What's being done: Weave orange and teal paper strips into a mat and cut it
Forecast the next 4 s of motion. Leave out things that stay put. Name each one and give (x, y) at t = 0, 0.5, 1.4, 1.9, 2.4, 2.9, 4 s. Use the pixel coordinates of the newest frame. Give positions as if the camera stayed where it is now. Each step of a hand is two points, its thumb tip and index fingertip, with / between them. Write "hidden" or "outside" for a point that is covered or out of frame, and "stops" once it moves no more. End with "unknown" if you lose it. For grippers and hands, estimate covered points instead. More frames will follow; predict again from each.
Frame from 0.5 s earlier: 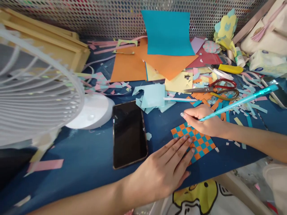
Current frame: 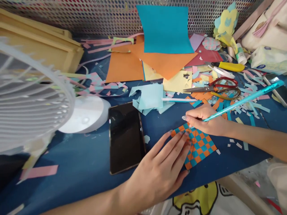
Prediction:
orange and teal woven paper mat: (192, 145) (193, 145) (193, 144) (193, 144) (192, 145) (195, 144) (225, 92)
teal pen: (239, 103) (242, 108) (243, 99) (245, 95) (238, 90) (236, 131) (249, 115)
left hand: (188, 169)/(190, 147) (188, 167)/(191, 146) (186, 166)/(190, 146) (187, 166)/(191, 145) (187, 166)/(191, 146) (176, 138)/(176, 127) (220, 102)/(207, 98)
right hand: (182, 117)/(201, 124) (183, 116)/(202, 123) (188, 108)/(206, 117) (189, 108)/(208, 117) (189, 110)/(207, 117) (197, 124)/(199, 117) (237, 96)/(249, 87)

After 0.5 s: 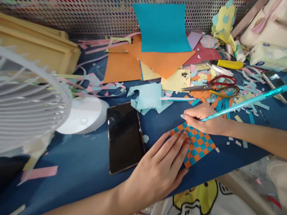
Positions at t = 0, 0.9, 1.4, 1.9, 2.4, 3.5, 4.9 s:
orange and teal woven paper mat: (192, 143) (192, 143) (191, 143) (191, 143) (194, 142) (222, 89) (233, 98)
teal pen: (240, 105) (241, 96) (243, 92) (236, 87) (235, 129) (248, 112) (263, 113)
left hand: (187, 166)/(190, 144) (185, 164)/(189, 144) (186, 164)/(190, 144) (186, 165)/(190, 144) (175, 137)/(175, 125) (218, 99)/(205, 96) (232, 124)/(220, 113)
right hand: (182, 115)/(201, 121) (186, 107)/(204, 115) (187, 107)/(206, 115) (187, 108)/(206, 115) (196, 122)/(197, 116) (235, 94)/(247, 84) (251, 83)/(260, 84)

